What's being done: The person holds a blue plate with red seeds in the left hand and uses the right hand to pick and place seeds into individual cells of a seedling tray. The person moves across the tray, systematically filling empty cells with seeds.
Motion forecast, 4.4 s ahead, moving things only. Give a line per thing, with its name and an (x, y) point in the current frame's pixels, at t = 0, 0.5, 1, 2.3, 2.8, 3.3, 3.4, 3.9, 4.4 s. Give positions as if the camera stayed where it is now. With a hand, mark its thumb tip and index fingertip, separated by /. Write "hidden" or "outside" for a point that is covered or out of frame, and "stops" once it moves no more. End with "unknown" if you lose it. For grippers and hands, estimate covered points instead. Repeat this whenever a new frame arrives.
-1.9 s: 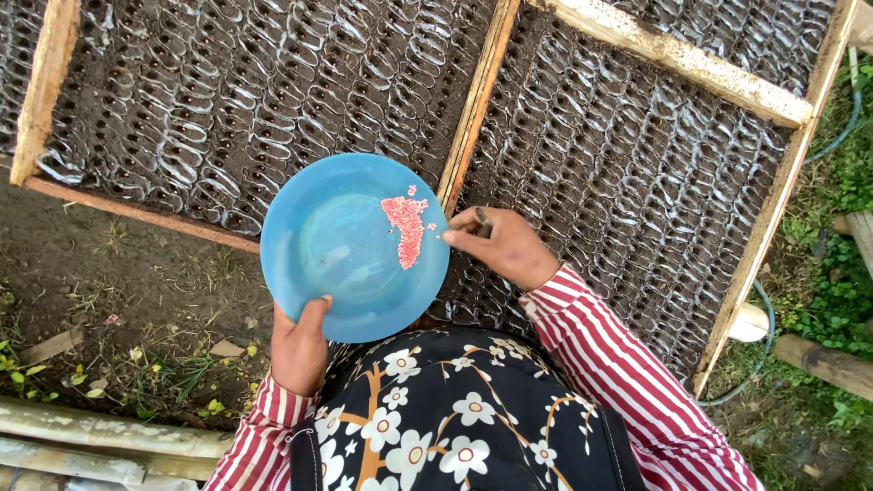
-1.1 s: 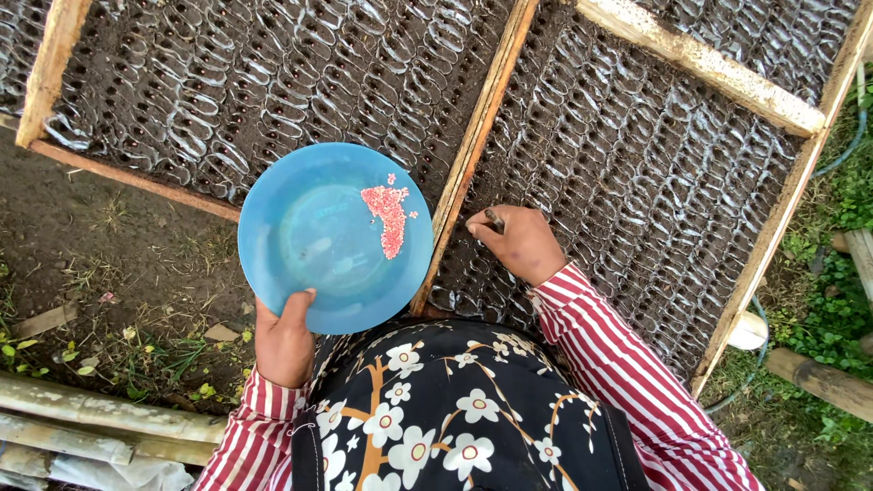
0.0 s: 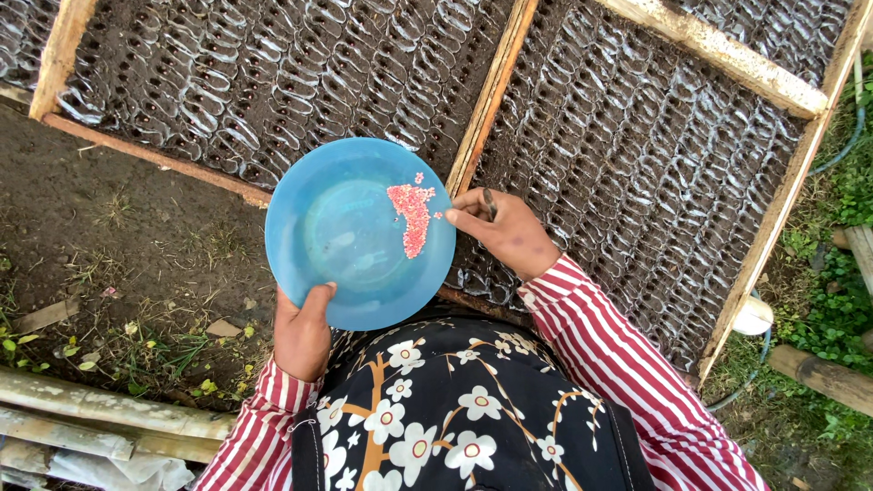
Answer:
blue plate with red seeds: (360, 233) (360, 244) (333, 247) (340, 244) (331, 249) (329, 255) (329, 256) (353, 259) (345, 258)
small dark stick: (488, 203) (499, 212) (483, 228) (498, 219) (473, 250) (476, 244) (482, 240) (470, 231) (489, 226)
left hand: (330, 290)/(302, 254) (329, 300)/(305, 260) (306, 310)/(277, 275) (315, 301)/(290, 264) (304, 311)/(276, 280) (305, 314)/(273, 278) (304, 314)/(274, 278) (322, 321)/(303, 282) (313, 322)/(295, 284)
right hand: (450, 214)/(452, 208) (456, 220)/(450, 219) (468, 237)/(465, 232) (459, 232)/(457, 233) (453, 260)/(452, 258) (457, 252)/(454, 255) (459, 249)/(459, 254) (435, 244)/(439, 240) (448, 235)/(445, 235)

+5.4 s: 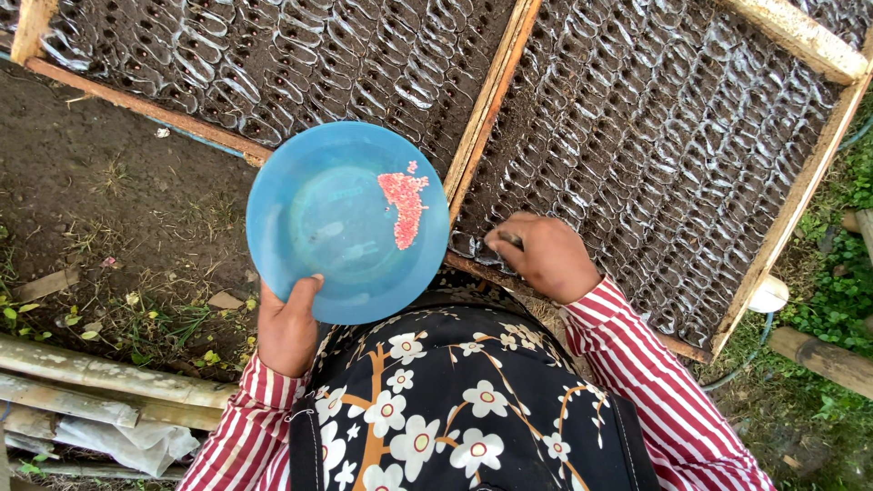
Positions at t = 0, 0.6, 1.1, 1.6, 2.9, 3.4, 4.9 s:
blue plate with red seeds: (348, 222) (384, 226) (369, 221) (369, 221) (394, 215) (395, 214) (392, 208)
small dark stick: (509, 239) (507, 208) (534, 219) (524, 230) (523, 191) (537, 195) (553, 196)
left hand: (321, 284)/(297, 246) (350, 283)/(334, 243) (338, 282)/(318, 243) (335, 279)/(312, 238) (359, 267)/(343, 225) (360, 268)/(345, 225) (354, 256)/(342, 215)
right hand: (491, 242)/(487, 243) (471, 215)/(471, 219) (506, 226)/(503, 223) (502, 233)/(496, 230) (480, 195)/(477, 188) (488, 199)/(486, 195) (518, 206)/(511, 207)

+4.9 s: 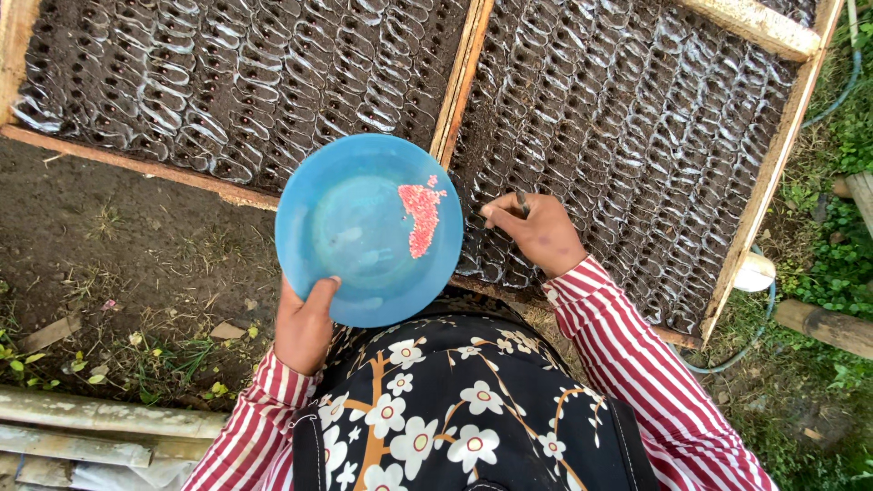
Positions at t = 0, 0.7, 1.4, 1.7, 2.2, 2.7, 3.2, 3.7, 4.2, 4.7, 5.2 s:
blue plate with red seeds: (368, 230) (362, 224) (365, 225) (376, 224) (384, 222) (373, 213) (391, 211) (371, 201) (372, 194) stops
small dark stick: (522, 203) (518, 206) (520, 199) (518, 195) (515, 182) (523, 179) (514, 173) (537, 163) (527, 165) (523, 166) (533, 158)
left hand: (334, 281)/(320, 242) (336, 281)/(311, 241) (339, 279)/(317, 239) (342, 275)/(324, 235) (347, 273)/(330, 230) (339, 264)/(321, 224) (354, 259)/(341, 219) (341, 253)/(322, 214) (343, 245)/(321, 205) stops
right hand: (489, 216)/(483, 218) (493, 215)/(489, 216) (492, 203)/(487, 199) (483, 201)/(479, 197) (470, 185)/(467, 181) (495, 187)/(493, 185) (468, 175)/(469, 175) (501, 169)/(498, 167) (504, 175)/(498, 176) (502, 182)/(499, 183) (507, 164)/(504, 165)

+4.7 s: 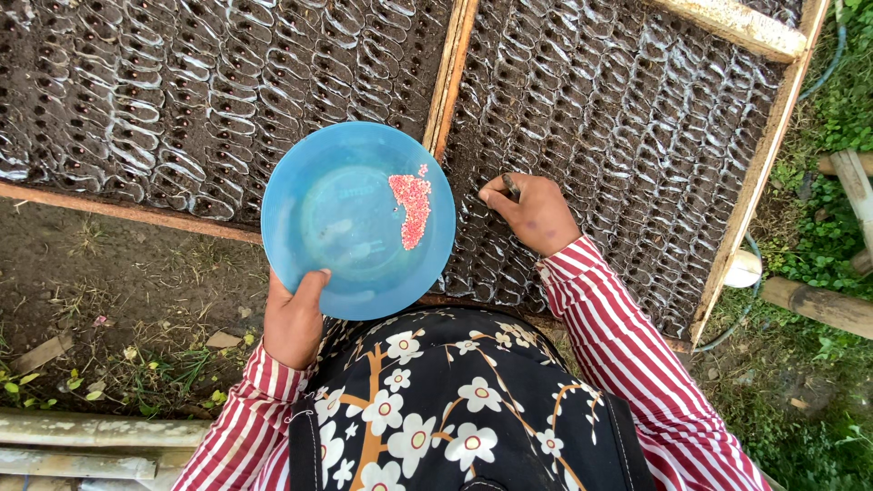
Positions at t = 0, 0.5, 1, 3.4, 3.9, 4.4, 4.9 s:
blue plate with red seeds: (357, 221) (358, 220) (358, 218) hidden (406, 208) (349, 169) (349, 171)
small dark stick: (510, 185) (520, 178) (525, 169) hidden (533, 170) (566, 139) (527, 155)
right hand: (490, 203)/(487, 202) (494, 186)/(491, 185) (500, 170)/(496, 168) (361, 226)/(353, 230) (492, 176)/(490, 178) (527, 141)/(520, 145) (507, 150)/(505, 146)

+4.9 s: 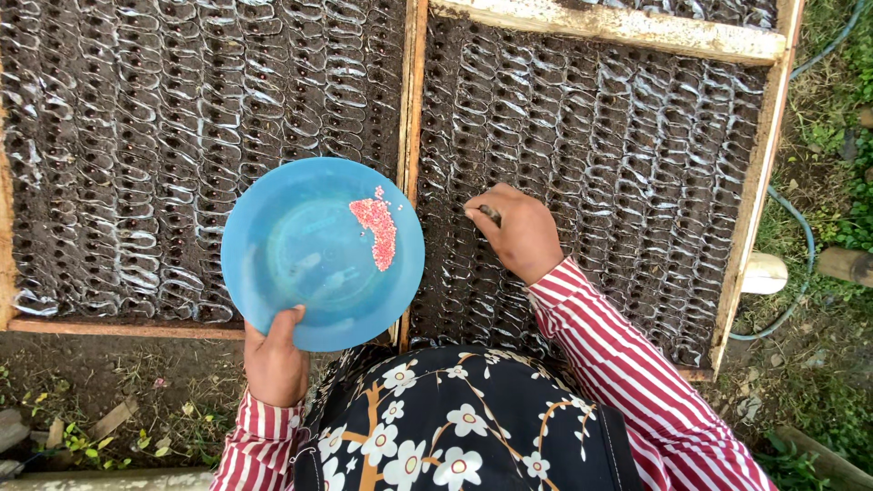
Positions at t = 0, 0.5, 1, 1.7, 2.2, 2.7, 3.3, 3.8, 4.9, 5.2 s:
blue plate with red seeds: (323, 254) (329, 253) (329, 264) (374, 253) (339, 253) (340, 254) (371, 252) (365, 255) (378, 244) (374, 245)
small dark stick: (490, 214) (484, 204) (553, 192) (504, 192) (518, 165) (502, 175) (480, 186) (522, 159) (477, 168) (490, 169)
left hand: (296, 308)/(273, 282) (302, 307)/(284, 282) (305, 307)/(272, 277) (344, 297)/(323, 270) (316, 302)/(292, 276) (316, 304)/(294, 281) (343, 299)/(325, 273) (338, 308)/(326, 283) (345, 289)/(328, 260) (344, 294)/(331, 267)
right hand: (468, 213)/(467, 208) (468, 206)/(463, 194) (521, 180)/(515, 191) (461, 200)/(461, 197) (477, 171)/(475, 174) (471, 173)/(469, 176) (442, 197)/(446, 189) (479, 165)/(474, 166) (438, 179)/(442, 184) (450, 177)/(443, 177)

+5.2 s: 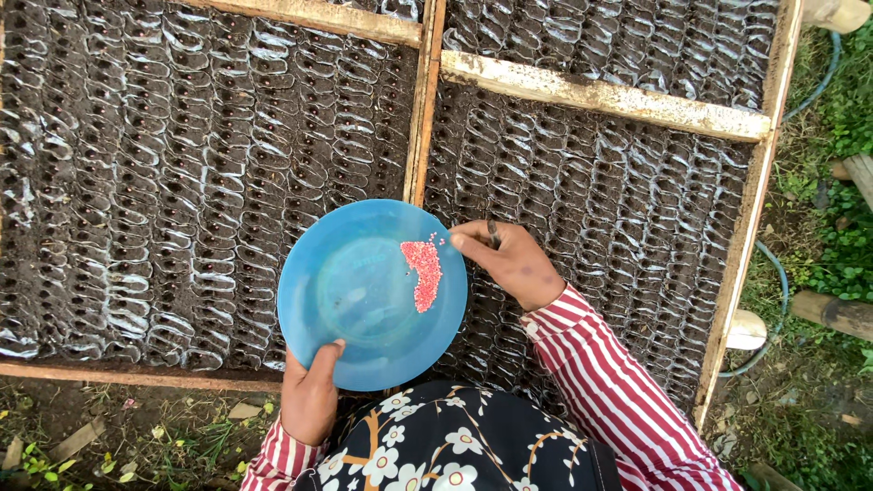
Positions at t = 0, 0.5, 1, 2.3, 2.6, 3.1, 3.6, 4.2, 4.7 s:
blue plate with red seeds: (372, 295) (377, 292) (372, 286) (384, 287) (375, 286) (376, 282) (378, 281) (376, 277) (384, 276)
small dark stick: (492, 233) (503, 227) (497, 207) (489, 216) (514, 194) (507, 174) (481, 218) (511, 157) (474, 209)
left hand: (340, 345)/(328, 314) (342, 338)/(327, 302) (337, 331)/(327, 307) (347, 329)/(334, 294) (341, 328)/(328, 298) (340, 325)/(329, 297) (342, 323)/(326, 290) (342, 320)/(325, 286) (346, 319)/(336, 287)
right hand: (453, 240)/(446, 236) (459, 233)/(454, 235) (476, 202)/(477, 197) (450, 227)/(450, 232) (473, 199)/(469, 200) (483, 169)/(481, 162) (444, 231)/(446, 231) (485, 155)/(483, 152) (442, 221)/(445, 221)

